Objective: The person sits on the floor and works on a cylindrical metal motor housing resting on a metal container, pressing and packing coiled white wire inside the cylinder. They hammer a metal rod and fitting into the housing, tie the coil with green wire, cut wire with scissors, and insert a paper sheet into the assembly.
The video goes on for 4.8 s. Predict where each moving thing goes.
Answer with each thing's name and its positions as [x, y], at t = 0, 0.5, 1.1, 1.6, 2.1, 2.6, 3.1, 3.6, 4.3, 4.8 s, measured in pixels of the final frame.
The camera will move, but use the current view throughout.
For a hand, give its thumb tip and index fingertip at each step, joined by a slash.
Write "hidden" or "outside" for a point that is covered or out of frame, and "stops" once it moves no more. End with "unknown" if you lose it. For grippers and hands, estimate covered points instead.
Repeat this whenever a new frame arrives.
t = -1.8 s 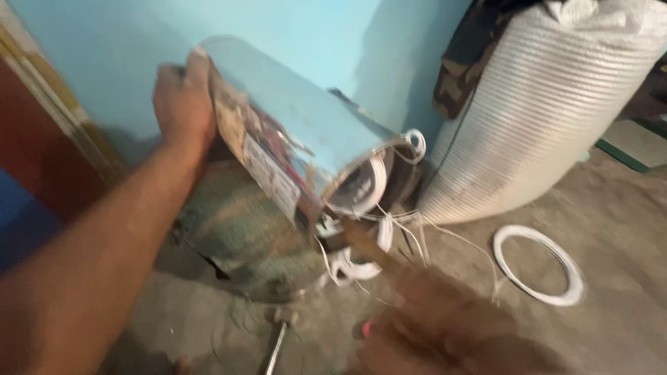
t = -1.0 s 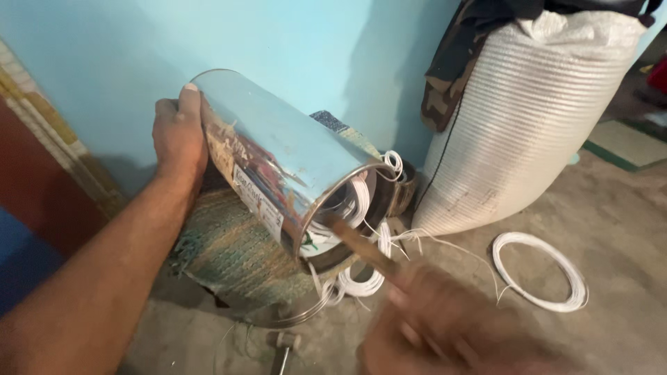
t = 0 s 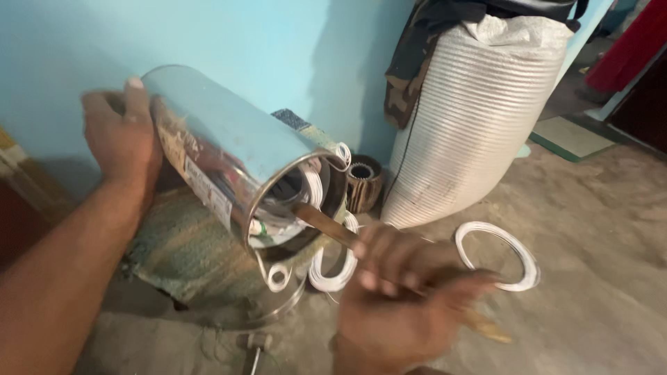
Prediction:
cylindrical metal motor housing: [242, 158] [235, 144] [246, 154] [241, 149] [242, 146] [246, 143] [245, 144] [243, 144] stops
flat wooden stick: [401, 273] [327, 366] [312, 374] outside stops
left hand: [129, 70]/[122, 84] [278, 219]/[235, 131] [215, 192]/[285, 134] [212, 204]/[287, 140] [228, 196]/[287, 135] [230, 283]/[246, 192] [237, 289]/[238, 232] [224, 270]/[238, 212] [231, 251]/[238, 206] [234, 259]/[240, 210]
right hand: [478, 296]/[403, 298] [351, 322]/[347, 324] [334, 325]/[354, 310] [230, 244]/[241, 231] [268, 256]/[268, 227] [274, 244]/[275, 233] [290, 248]/[281, 232] [294, 244]/[282, 225] [285, 241]/[281, 229] [280, 239]/[275, 229]

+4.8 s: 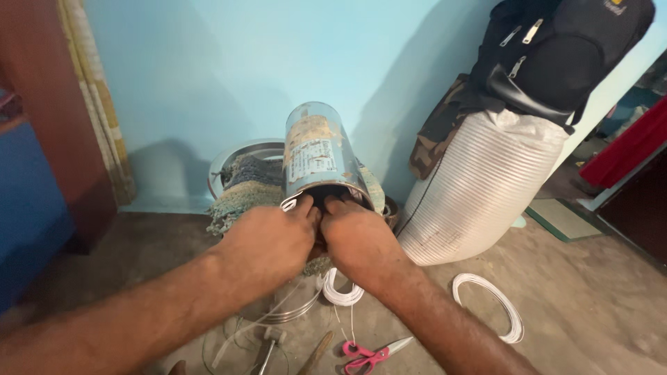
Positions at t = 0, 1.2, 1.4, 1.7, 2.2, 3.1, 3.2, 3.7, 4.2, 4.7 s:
cylindrical metal motor housing: [321, 161] [320, 165] [320, 164] [322, 164] [320, 163] [315, 163] [313, 160] [316, 162] [315, 163] [308, 169]
woven cloth mat: [248, 193] [248, 193] [248, 193] [248, 193] [248, 193] [248, 193] [248, 193] [261, 217] [252, 216] [271, 158]
left hand: [299, 245]/[310, 210] [316, 208]/[277, 177] [309, 214]/[275, 180] [307, 208]/[280, 174] [305, 203]/[278, 162] [276, 232]/[276, 179] [243, 183]/[249, 161] [259, 183]/[243, 166] [225, 181]/[221, 153] [292, 99]/[261, 95]
right hand: [332, 239]/[328, 231] [335, 273]/[333, 217] [333, 289]/[328, 223] [327, 273]/[321, 221] [348, 243]/[338, 229] [294, 168]/[369, 159] [297, 170]/[366, 158] [327, 170]/[369, 157] [325, 174]/[359, 157] [302, 179]/[338, 149]

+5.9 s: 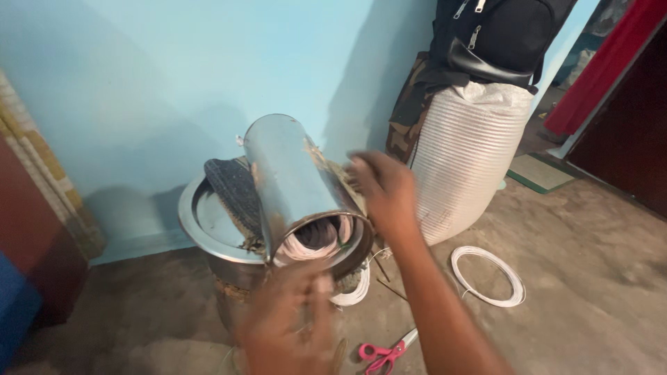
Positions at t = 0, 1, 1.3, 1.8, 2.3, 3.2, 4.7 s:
steel hammer handle rod: outside outside outside outside outside [376, 341] [365, 261]
small hammer head: [287, 358] [287, 358] [287, 358] [287, 358] [287, 358] [383, 300] [338, 236]
left hand: [326, 271]/[322, 248] [284, 237]/[256, 197] [291, 238]/[259, 197] [291, 243]/[242, 202] [284, 243]/[242, 198] [302, 235]/[261, 185] [316, 243]/[298, 171]
right hand: [356, 160]/[350, 153] [290, 266]/[294, 250] [295, 264]/[291, 254] [321, 284]/[312, 269] [318, 268]/[316, 257] [369, 350]/[365, 352] [369, 283]/[386, 284]

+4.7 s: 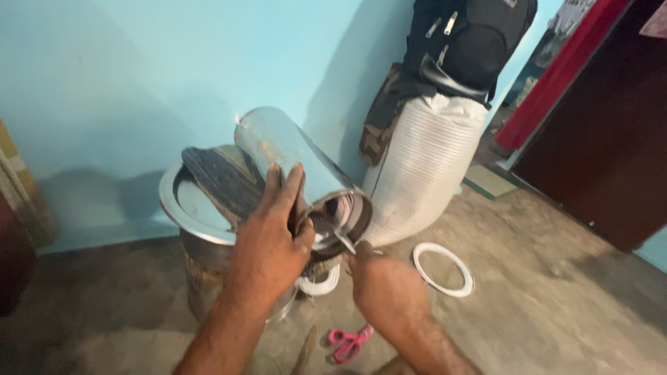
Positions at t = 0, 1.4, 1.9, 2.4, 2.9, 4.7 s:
cylindrical metal motor housing: [297, 175] [287, 176] [292, 175] [287, 181] stops
steel hammer handle rod: [348, 245] [343, 243] [367, 282] [399, 301] [315, 247] hidden
small hammer head: [325, 222] [306, 209] [354, 225] [422, 258] [269, 215] hidden
left hand: [308, 226]/[294, 159] [290, 223]/[253, 181] [303, 215]/[330, 185] [290, 250]/[310, 196] [275, 259]/[292, 198] unknown
right hand: [351, 265]/[365, 267] [351, 274]/[364, 276] [360, 319]/[343, 327] [348, 321]/[336, 327] [291, 277]/[290, 294] [296, 236]/[298, 236]

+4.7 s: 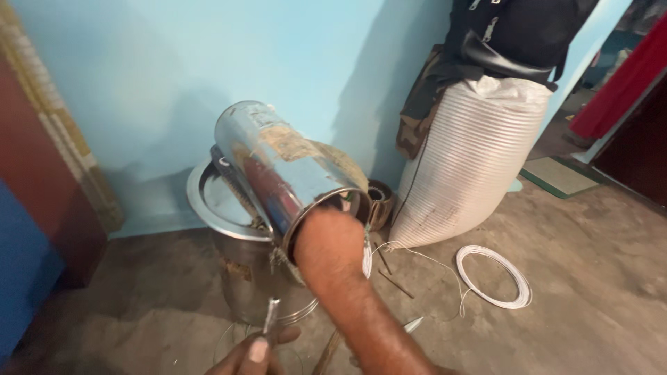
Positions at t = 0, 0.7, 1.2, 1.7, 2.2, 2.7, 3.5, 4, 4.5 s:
steel hammer handle rod: hidden [242, 303] [224, 315] [203, 336] [213, 331] outside outside outside [204, 332]
small hammer head: hidden [360, 340] [354, 351] [352, 357] [363, 351] outside outside outside outside
right hand: [309, 235]/[312, 235] [371, 349]/[363, 316] [379, 340]/[347, 314] [369, 356]/[355, 322] [371, 362]/[370, 324] outside/[352, 345] [386, 374]/outside outside outside/[372, 368]

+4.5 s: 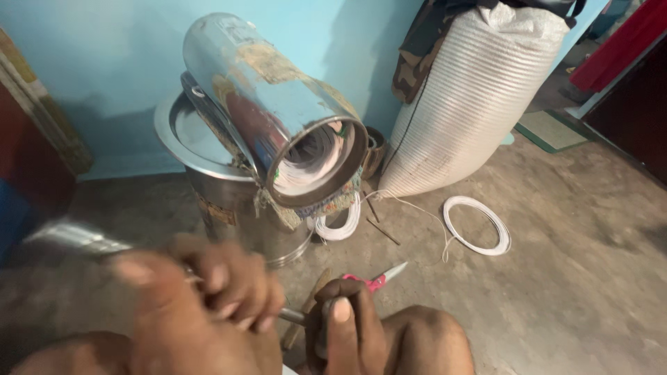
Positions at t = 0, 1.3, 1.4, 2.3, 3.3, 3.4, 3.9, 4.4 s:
cylindrical metal motor housing: [273, 106] [273, 106] [273, 106] [273, 106] [273, 106] [274, 107] [277, 104] [291, 103]
steel hammer handle rod: [172, 273] [234, 313] [225, 320] [330, 311] [458, 256] [414, 248] [399, 247] [371, 244]
small hammer head: [325, 325] [386, 308] [388, 309] [363, 301] [536, 214] [462, 217] [397, 199] [362, 194]
left hand: [108, 268]/[210, 278] [317, 333]/[307, 290] [316, 336]/[310, 291] [320, 334]/[299, 331] [280, 207]/[252, 131] [278, 210]/[256, 134] [277, 180]/[283, 105] [292, 165]/[273, 87]
right hand: [344, 315]/[358, 308] [424, 279]/[365, 267] [425, 278]/[366, 268] [370, 284]/[345, 290] [409, 269]/[388, 259] [364, 260]/[360, 253] [379, 243]/[386, 236] [360, 254]/[362, 260]

